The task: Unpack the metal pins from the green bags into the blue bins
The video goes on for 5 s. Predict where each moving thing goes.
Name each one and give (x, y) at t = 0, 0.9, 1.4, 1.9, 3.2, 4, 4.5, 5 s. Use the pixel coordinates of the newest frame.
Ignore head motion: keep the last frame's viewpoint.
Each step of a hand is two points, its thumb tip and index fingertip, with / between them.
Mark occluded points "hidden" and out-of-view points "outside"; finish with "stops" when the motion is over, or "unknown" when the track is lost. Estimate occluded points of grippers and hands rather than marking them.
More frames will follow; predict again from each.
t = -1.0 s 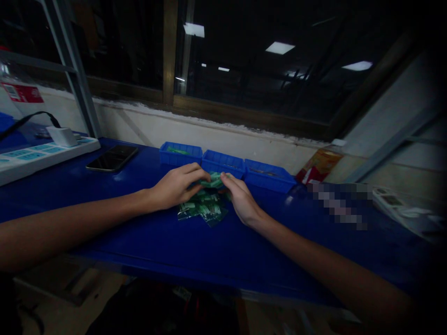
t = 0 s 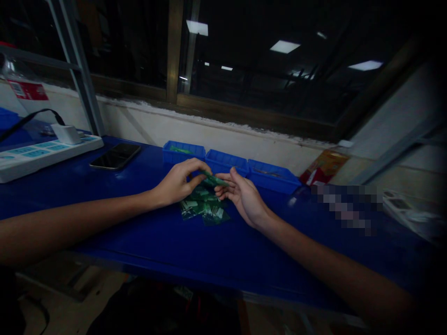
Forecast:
small green plastic bag: (212, 180) (211, 176) (217, 178) (207, 188) (211, 180) (209, 175) (223, 185) (213, 173)
left hand: (203, 176)/(209, 175) (201, 164)/(206, 183) (205, 184)/(224, 179) (208, 171)/(210, 181) (208, 165)/(206, 173) (208, 176)/(210, 175) (216, 202)/(228, 191) (211, 175)/(209, 180)
right hand: (230, 170)/(214, 177) (221, 194)/(205, 191) (227, 175)/(219, 189) (223, 192)/(204, 180) (222, 188)/(212, 186) (214, 197)/(205, 195) (227, 176)/(221, 186) (224, 190)/(210, 174)

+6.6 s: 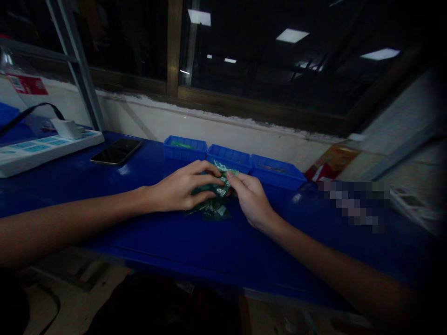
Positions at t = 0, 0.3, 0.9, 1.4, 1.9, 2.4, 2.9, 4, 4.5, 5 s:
small green plastic bag: (223, 177) (216, 174) (220, 175) (218, 186) (212, 166) (216, 176) (214, 175) (214, 170) (221, 183) (219, 177)
left hand: (215, 195)/(226, 188) (211, 162)/(212, 181) (209, 186)/(222, 178) (216, 169)/(211, 189) (211, 170)/(207, 166) (217, 183)/(212, 184) (215, 177)/(217, 176) (215, 164)/(215, 177) (214, 190)/(222, 182) (216, 164)/(217, 185)
right hand: (227, 171)/(225, 189) (225, 183)/(213, 176) (232, 170)/(215, 178) (225, 188)/(209, 179) (221, 182)/(217, 177) (224, 178)/(219, 177) (217, 183)/(212, 188) (228, 182)/(216, 169) (229, 171)/(218, 193) (220, 188)/(217, 179)

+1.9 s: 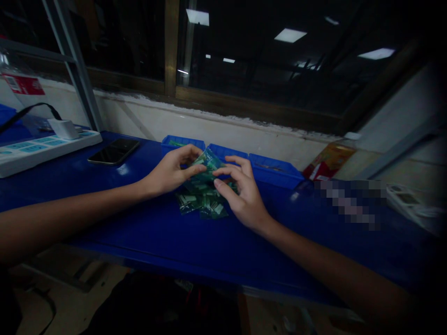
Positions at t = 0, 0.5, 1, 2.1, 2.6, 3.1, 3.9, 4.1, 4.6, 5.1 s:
small green plastic bag: (208, 165) (212, 174) (211, 173) (210, 168) (217, 181) (215, 175) (216, 175) (208, 151) (180, 134) (182, 143)
left hand: (208, 168)/(204, 164) (214, 181)/(210, 183) (212, 176)/(214, 175) (212, 163)/(212, 176) (211, 188)/(219, 180) (213, 163)/(214, 184) (203, 177)/(216, 171) (192, 154)/(204, 147) (172, 132)/(178, 128) (182, 155)/(181, 144)
right hand: (217, 181)/(214, 176) (220, 177)/(216, 175) (213, 181)/(209, 187) (225, 180)/(213, 168) (225, 170)/(215, 191) (218, 186)/(214, 178) (215, 177)/(208, 188) (198, 210)/(197, 194) stops

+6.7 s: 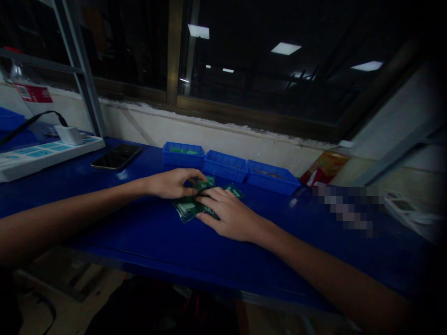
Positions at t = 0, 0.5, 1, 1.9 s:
small green plastic bag: (196, 184) (197, 179) (204, 185) (208, 182)
left hand: (196, 192)/(207, 183) (196, 180)/(200, 177) (207, 187)/(206, 183) (208, 183)/(209, 184)
right hand: (199, 215)/(195, 202) (199, 216)/(193, 202) (208, 190)/(211, 192) (213, 183)/(218, 188)

